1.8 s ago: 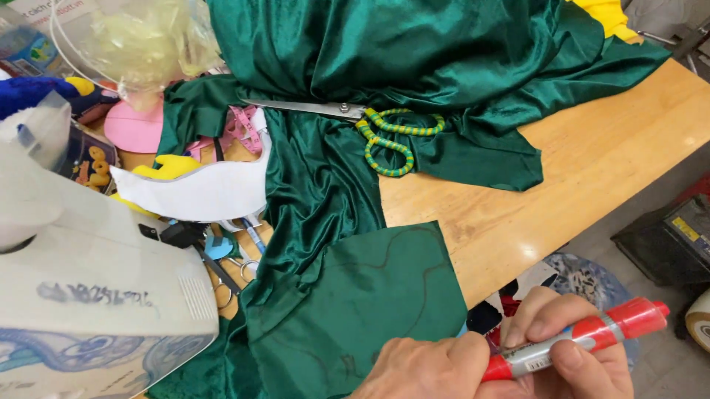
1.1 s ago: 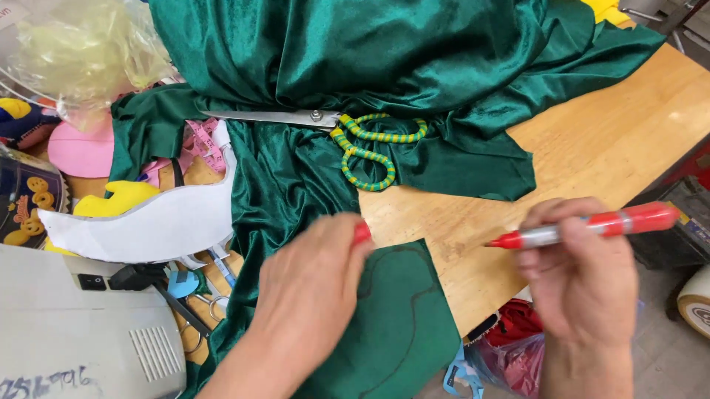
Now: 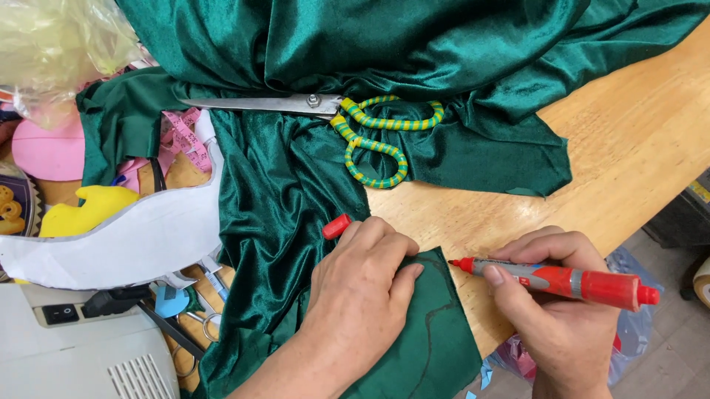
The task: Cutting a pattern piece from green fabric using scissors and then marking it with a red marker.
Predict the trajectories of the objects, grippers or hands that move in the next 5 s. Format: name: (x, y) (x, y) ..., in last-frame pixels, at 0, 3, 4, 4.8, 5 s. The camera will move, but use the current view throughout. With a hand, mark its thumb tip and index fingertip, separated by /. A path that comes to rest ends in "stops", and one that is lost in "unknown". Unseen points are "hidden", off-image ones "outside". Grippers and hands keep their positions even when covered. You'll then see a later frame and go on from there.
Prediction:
red marker pen: (557, 280) hidden (531, 278) (520, 267) (519, 273)
small white paper template: hidden outside (463, 282) (455, 275) (453, 277)
left hand: (418, 269)/(411, 259) outside (408, 327)/(418, 312) (417, 313)/(420, 309) (417, 315)/(420, 309)
right hand: (490, 265)/(517, 265) outside (477, 282)/(503, 249) (472, 267)/(500, 236) (470, 271)/(499, 241)

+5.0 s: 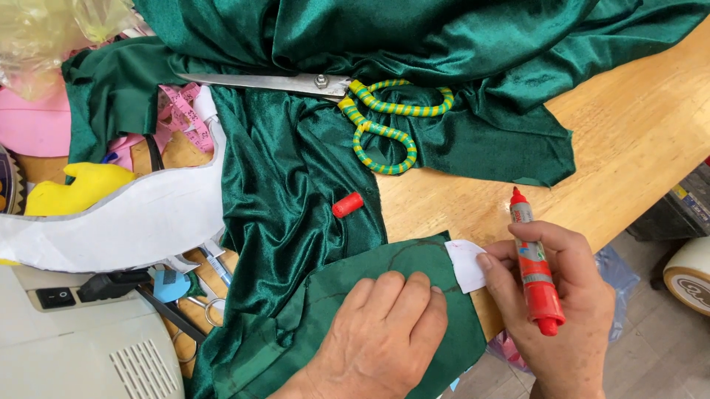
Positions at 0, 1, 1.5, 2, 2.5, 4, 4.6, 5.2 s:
red marker pen: (534, 262) (531, 269) (524, 256) (535, 269) (545, 275) (553, 267) (549, 270) (576, 257)
left hand: (432, 302)/(435, 296) (461, 334)/(448, 276) (459, 340)/(454, 269) (458, 339)/(450, 269) (418, 314)/(438, 265) (430, 314)/(456, 275) stops
right hand: (483, 259)/(515, 230) (479, 271)/(514, 241) (475, 260)/(506, 225) (481, 271)/(518, 239) (487, 270)/(533, 245) (500, 269)/(539, 239) (489, 277)/(535, 246) (529, 256)/(531, 238)

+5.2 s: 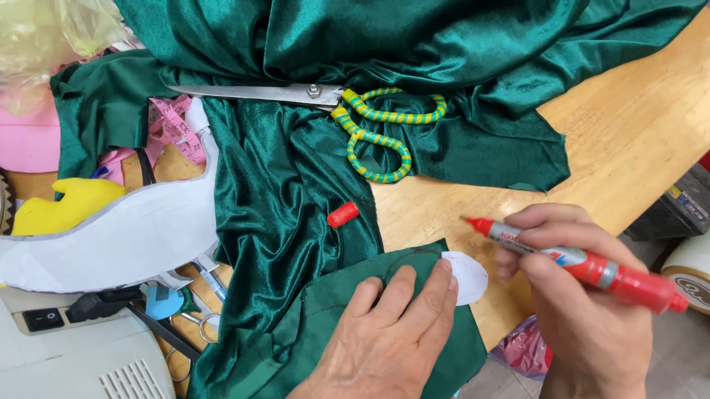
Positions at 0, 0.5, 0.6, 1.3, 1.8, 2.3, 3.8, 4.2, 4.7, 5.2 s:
red marker pen: (575, 263) (552, 234) (552, 234) (554, 241) (548, 247) (549, 252) (559, 255) (587, 261) (588, 330) (590, 337)
left hand: (425, 326)/(451, 282) (435, 314)/(453, 285) (435, 313)/(454, 284) (437, 312)/(449, 286) (436, 314)/(451, 285) (431, 317)/(452, 287) (437, 315)/(454, 281) (442, 311)/(454, 285) (429, 333)/(454, 280) (426, 307)/(450, 272)
right hand: (528, 263)/(529, 245) (486, 243)/(512, 232) (483, 243)/(511, 232) (484, 249)/(516, 237) (478, 254)/(509, 242) (477, 258)/(508, 246) (482, 253)/(516, 249) (528, 248)/(568, 245) (517, 313)/(561, 311) (518, 319)/(558, 318)

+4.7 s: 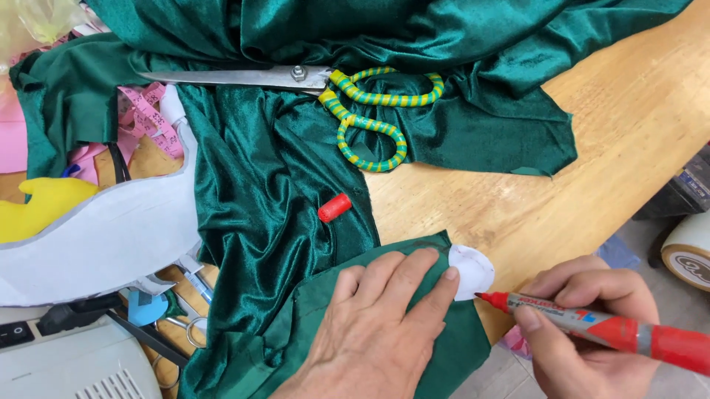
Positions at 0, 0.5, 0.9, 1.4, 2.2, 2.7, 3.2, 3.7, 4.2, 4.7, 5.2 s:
red marker pen: (597, 325) (600, 333) (606, 340) (610, 337) (563, 285) (567, 286) (558, 282) (579, 284) (577, 280) (560, 279) (556, 278)
small white paper template: (472, 272) (472, 272) (469, 267) (438, 207) (365, 194) stops
left hand: (428, 329)/(453, 275) (423, 306)/(448, 268) (464, 255)/(454, 230) (425, 204)/(417, 214) (426, 250)/(420, 244) (426, 241)/(417, 248) (425, 243)/(416, 247) (418, 247)/(413, 246) (420, 248)/(417, 251) (413, 261)/(409, 260) (418, 273)/(435, 243)
right hand: (521, 307)/(567, 305) (522, 315)/(565, 313) (518, 316)/(560, 315) (525, 316)/(568, 314) (481, 263)/(522, 264) (485, 262)/(528, 264) (479, 255)/(518, 260) (498, 254)/(545, 260) (496, 255)/(538, 257) (480, 256)/(522, 257) (475, 257)/(516, 256)

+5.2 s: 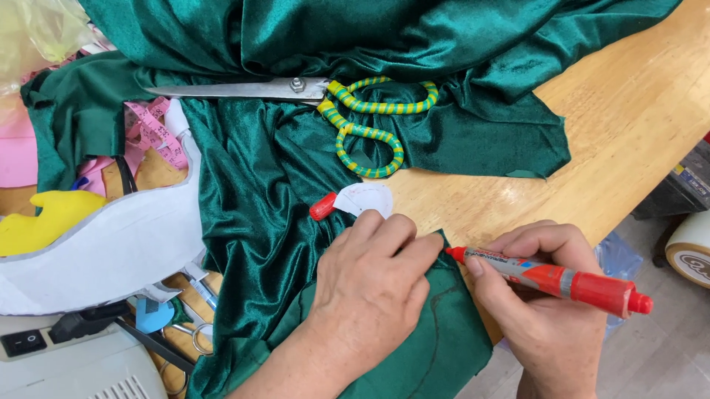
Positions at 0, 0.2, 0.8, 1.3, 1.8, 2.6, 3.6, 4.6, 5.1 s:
red marker pen: (549, 278) (559, 281) (554, 283) (550, 287) (548, 285) (579, 287) (572, 289) (550, 280) (617, 390)
left hand: (416, 276)/(431, 246) (415, 255)/(425, 246) (420, 251)/(425, 246) (429, 249)/(425, 246) (434, 249)/(427, 245) (426, 271)/(405, 281) (427, 256)/(435, 242) (428, 255)/(428, 254) (420, 258)/(447, 237)
right hand: (471, 259)/(510, 257) (479, 255)/(519, 257) (477, 255)/(518, 261) (474, 258)/(512, 264) (473, 258)/(511, 264) (510, 254)/(548, 266) (501, 258)/(539, 269) (484, 252)/(516, 261) (565, 372)/(582, 352)

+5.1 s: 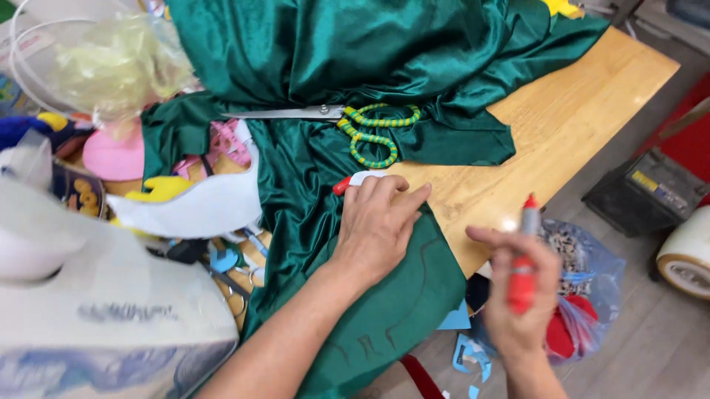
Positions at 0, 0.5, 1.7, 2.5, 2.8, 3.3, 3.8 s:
red marker pen: (525, 255) (489, 280) (471, 259) (408, 271) (499, 291) (485, 300) outside
red marker cap: (342, 185) (342, 185) (342, 185) (342, 185) (350, 174) (360, 295) outside
left hand: (411, 211)/(427, 190) (373, 366)/(377, 341) unknown
right hand: (497, 252)/(504, 236) (452, 288)/(464, 270) (432, 268)/(446, 251) (382, 284)/(383, 252) (488, 296)/(481, 253) (489, 292)/(465, 282) outside

